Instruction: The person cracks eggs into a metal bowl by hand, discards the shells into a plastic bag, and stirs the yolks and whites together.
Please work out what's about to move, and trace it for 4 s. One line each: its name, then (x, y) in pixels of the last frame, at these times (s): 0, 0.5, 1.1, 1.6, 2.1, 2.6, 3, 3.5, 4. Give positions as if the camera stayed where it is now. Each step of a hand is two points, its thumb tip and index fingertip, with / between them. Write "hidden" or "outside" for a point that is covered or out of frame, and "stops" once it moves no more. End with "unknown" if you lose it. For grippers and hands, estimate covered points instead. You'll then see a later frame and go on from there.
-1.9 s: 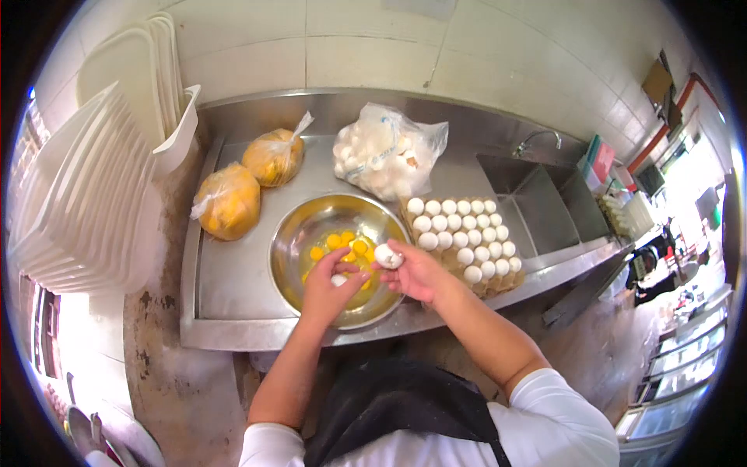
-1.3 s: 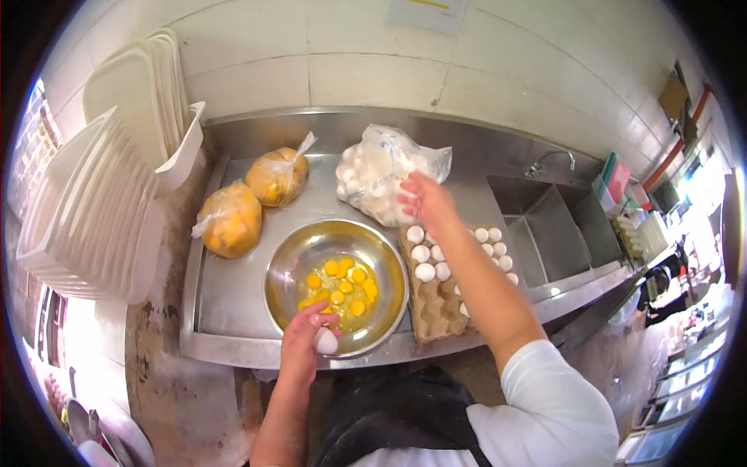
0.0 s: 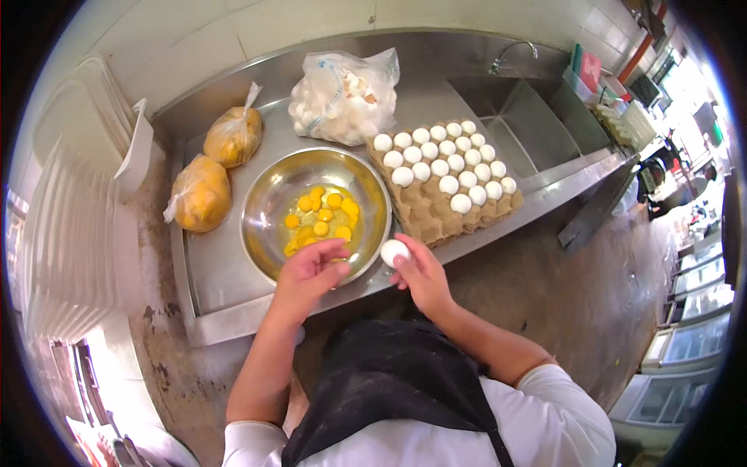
white egg: (394, 252) (337, 235) (328, 227) (338, 199) (366, 192) hidden hidden hidden hidden
white egg: (421, 172) (421, 172) (421, 172) (421, 172) (421, 172) (421, 172) (421, 172) (425, 162) (426, 252)
white egg: (403, 176) (403, 176) (403, 176) (403, 176) (403, 176) (403, 176) (403, 176) (406, 170) (314, 265)
left hand: (339, 261)/(340, 240) (332, 247)/(325, 226) (319, 233)/(315, 219) (295, 219)/(292, 206) (358, 208)/(334, 178) (353, 210)/(330, 188) (411, 200)/(402, 182) (405, 174)/(402, 159) (301, 251)/(313, 233)
right hand: (398, 257)/(396, 239) (349, 211)/(331, 231) (331, 205)/(326, 223) (329, 199)/(334, 188) (367, 168)/(351, 186) (373, 59)/(371, 72) (442, 155)/(436, 143) (427, 168)/(427, 151) (440, 239)/(416, 243)

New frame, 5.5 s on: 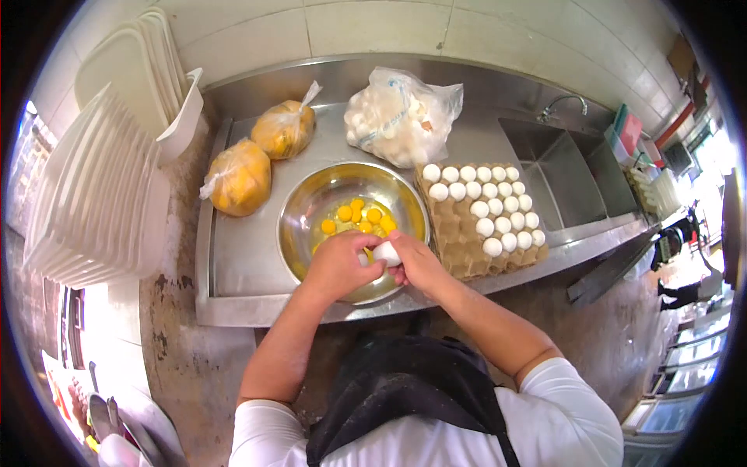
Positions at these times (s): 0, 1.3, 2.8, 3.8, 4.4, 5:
white egg: (388, 253) (381, 239) hidden hidden hidden hidden
white egg: (362, 259) (357, 250) (356, 274) (444, 298) (423, 286) (377, 255)
left hand: (380, 261)/(378, 243) (375, 245)/(372, 232) (370, 255)/(355, 235) (340, 254)/(354, 246) (393, 296)/(392, 267) (375, 265)/(372, 246)
right hand: (395, 230)/(380, 248) (380, 215)/(377, 242) (442, 81)/(432, 100) (450, 297)/(446, 285) (431, 288)/(433, 267) (390, 240)/(375, 249)

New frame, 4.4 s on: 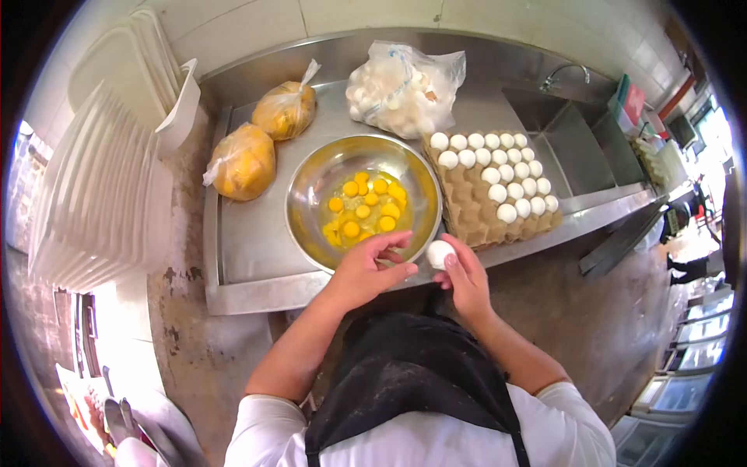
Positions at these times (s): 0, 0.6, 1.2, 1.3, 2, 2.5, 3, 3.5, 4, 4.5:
white egg: (440, 255) (389, 224) (373, 207) (374, 200) (431, 75) hidden hidden hidden hidden hidden
white egg: (467, 158) (467, 158) (467, 158) (467, 158) (467, 158) (467, 158) (465, 157) (474, 205) (451, 273) (425, 254)
white egg: (448, 160) (448, 160) (448, 160) (448, 160) (448, 160) (448, 160) (435, 201) (413, 261) (364, 284) (385, 259)
left hand: (410, 265)/(407, 236) (389, 234)/(385, 215) (373, 218)/(370, 197) (371, 213)/(367, 187) (399, 222)/(375, 193) (466, 191)/(455, 165) (454, 161)/(452, 147) (405, 256)/(413, 236) (361, 250)/(373, 248) (418, 265)/(411, 234)
right hand: (448, 255)/(448, 235) (403, 208)/(388, 219) (382, 193)/(382, 195) (383, 190)/(385, 187) (440, 61)/(429, 75) (479, 133)/(472, 127) (471, 162)/(468, 146) (488, 192)/(463, 200) (447, 283)/(453, 262) (443, 242)/(416, 245)

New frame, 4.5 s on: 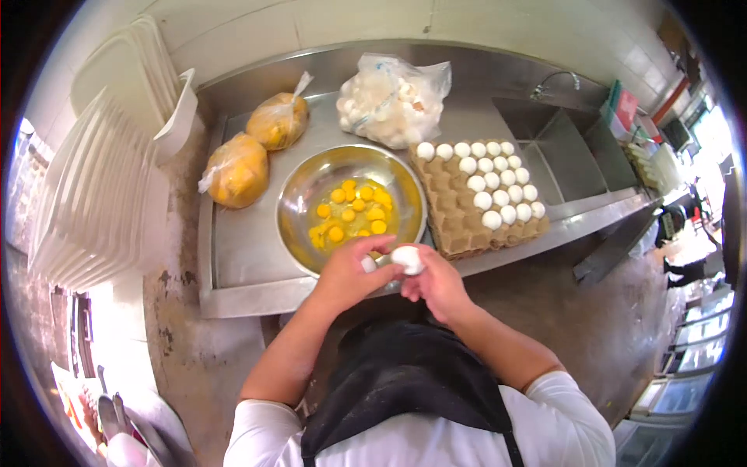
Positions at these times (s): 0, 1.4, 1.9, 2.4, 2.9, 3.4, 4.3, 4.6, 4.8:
white egg: (407, 259) (379, 211) (433, 100) hidden hidden hidden hidden hidden hidden
white egg: (368, 264) (352, 228) (379, 256) (373, 256) (440, 271) (438, 274) (399, 239) (396, 234) (393, 229)
left hand: (398, 269)/(393, 240) (374, 219)/(358, 191) (404, 246)/(389, 225) (331, 225)/(366, 218) (356, 234)/(372, 227) (369, 254)/(371, 240) (393, 251)/(391, 226) (390, 242)/(386, 223) (389, 238)/(384, 218)
right hand: (425, 247)/(399, 250) (380, 196)/(374, 207) (441, 86)/(421, 98) (396, 234)/(387, 210) (436, 283)/(442, 257) (434, 286)/(442, 263) (414, 223)/(393, 230) (407, 221)/(391, 229) (402, 218)/(387, 228)

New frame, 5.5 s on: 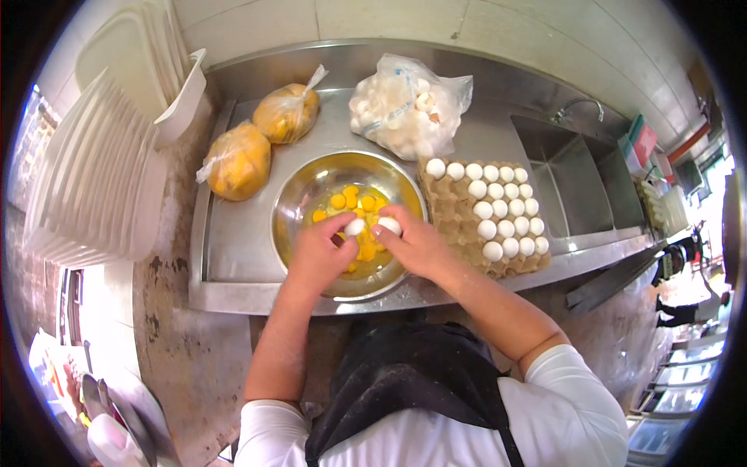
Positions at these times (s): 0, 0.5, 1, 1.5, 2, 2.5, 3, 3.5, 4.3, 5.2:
white egg: (389, 226) (405, 230) (430, 86) hidden hidden hidden hidden hidden hidden hidden
white egg: (455, 170) (455, 170) (455, 170) (470, 168) (486, 165) (440, 298) (431, 299) (374, 264) (363, 242) (364, 226)
white egg: (435, 168) (435, 168) (435, 168) (454, 171) (432, 177) (330, 291) (347, 296) (339, 271) (338, 252) (337, 238)
left hand: (350, 237)/(353, 218) (397, 243)/(386, 217) (412, 249)/(401, 221) (457, 178)/(455, 159) (442, 181)/(435, 159) (331, 260)/(346, 257) (379, 288)/(382, 267) (366, 275)/(370, 251) (357, 250)/(358, 233) (355, 237)/(357, 214)
right hand: (378, 226)/(384, 212) (407, 214)/(389, 227) (456, 74)/(440, 91) (467, 173)/(456, 154) (493, 155)/(485, 163) (437, 309)/(448, 287) (426, 310)/(438, 286) (389, 253)/(372, 254) (373, 233)/(363, 240) (368, 220)/(367, 221)

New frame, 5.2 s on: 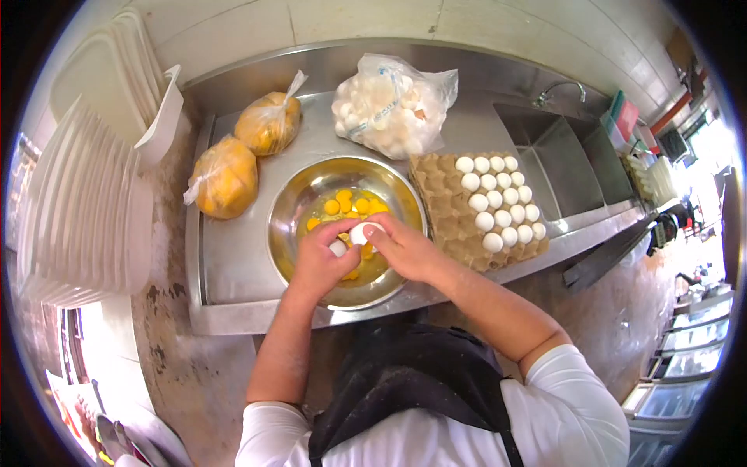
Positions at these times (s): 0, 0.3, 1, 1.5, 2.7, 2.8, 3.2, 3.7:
white egg: (365, 233) (377, 227) (412, 104) hidden hidden hidden hidden hidden
white egg: (337, 248) (350, 244) (340, 278) (364, 264) (417, 287) (411, 285) (389, 269) (397, 223)
left hand: (357, 245)/(356, 221) (374, 240)/(363, 209) (360, 261)/(341, 240) (317, 238)/(356, 227) (400, 300)/(397, 266) (402, 296)/(399, 269) (385, 276)/(381, 256) (355, 246)/(349, 224)
right hand: (369, 227)/(367, 228) (384, 219)/(379, 219) (417, 91)/(418, 101) (391, 260)/(384, 230) (435, 274)/(409, 277) (430, 267)/(402, 275) (402, 253)/(386, 262) (392, 223)/(397, 212)

